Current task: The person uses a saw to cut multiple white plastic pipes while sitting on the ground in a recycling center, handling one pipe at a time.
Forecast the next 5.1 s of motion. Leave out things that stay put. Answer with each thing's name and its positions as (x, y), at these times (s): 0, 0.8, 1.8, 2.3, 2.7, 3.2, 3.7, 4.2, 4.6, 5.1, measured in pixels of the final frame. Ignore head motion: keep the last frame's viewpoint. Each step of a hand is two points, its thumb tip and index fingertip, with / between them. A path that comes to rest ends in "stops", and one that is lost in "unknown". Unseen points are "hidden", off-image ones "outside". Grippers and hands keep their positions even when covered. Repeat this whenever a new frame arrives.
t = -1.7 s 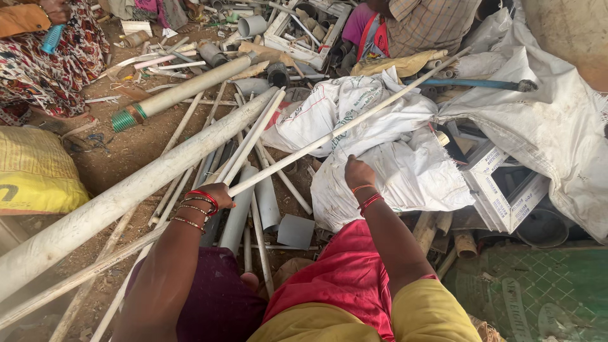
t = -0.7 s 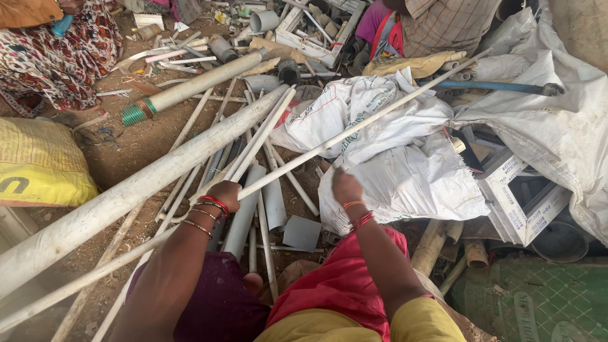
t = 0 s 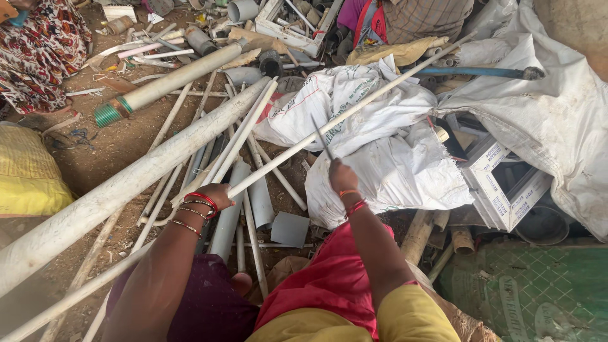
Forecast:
metal knife: (325, 144) (311, 168) (322, 144) (331, 140) (320, 153) (332, 143) (330, 142) (322, 136) (336, 130) (307, 147)
left hand: (234, 203)/(225, 195) (218, 214)/(222, 206) (226, 208)/(230, 204) (228, 200)/(231, 199) (228, 201)/(231, 200) (226, 203)/(229, 201) (225, 204)/(227, 201) (228, 199)/(230, 197) (234, 204)/(236, 198) (226, 202)/(225, 197)
right hand: (333, 164)/(336, 166) (320, 181)/(319, 174) (331, 158)/(335, 161) (335, 152)/(340, 157) (318, 164)/(323, 167) (336, 155)/(339, 157) (334, 157)/(336, 156) (328, 146)/(333, 154) (338, 137)/(342, 148) (320, 156)/(327, 160)

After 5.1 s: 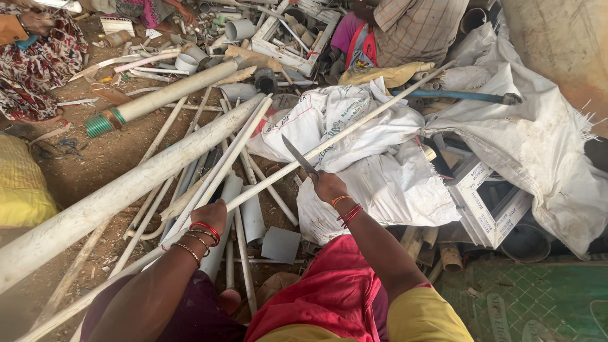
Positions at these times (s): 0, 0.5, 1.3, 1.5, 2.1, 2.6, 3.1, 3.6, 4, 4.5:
long thin white plastic pipe: (251, 192) (254, 189) (258, 183) (259, 185) (271, 180) (258, 176) (238, 179) (229, 180) stops
metal knife: (302, 161) (334, 141) (288, 186) (310, 170) (268, 199) (313, 169) (250, 182) (245, 184) (247, 185) (307, 158)
left hand: (219, 214)/(218, 209) (225, 207)/(224, 205) (222, 209)/(222, 203) (226, 211)/(225, 206) (239, 213)/(234, 208) (211, 224)/(204, 215) (201, 207)/(198, 200) (202, 201)/(199, 190) (219, 201)/(201, 197) (211, 206)/(199, 196)
right hand: (315, 170)/(322, 174) (338, 153)/(345, 161) (283, 194)/(292, 196) (308, 186)/(313, 191) (278, 212)/(287, 210) (312, 190)/(323, 180) (268, 208)/(252, 184) (268, 208)/(250, 185) (278, 206)/(260, 183) (313, 184)/(307, 156)

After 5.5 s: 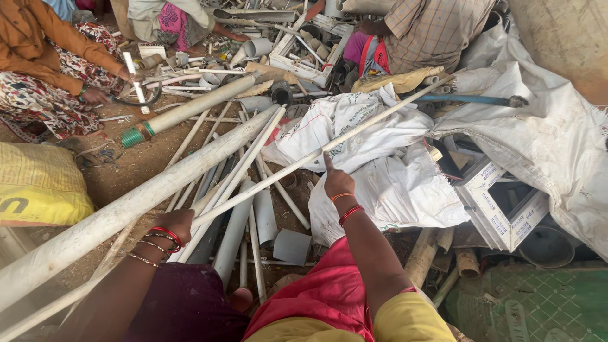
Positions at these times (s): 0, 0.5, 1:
metal knife: (326, 152) (330, 158) (299, 173)
left hand: (183, 238)/(186, 224) (201, 227)/(194, 219) (214, 226)/(206, 210)
right hand: (326, 180)/(322, 154) (331, 182)/(331, 157) (312, 194)/(303, 169)

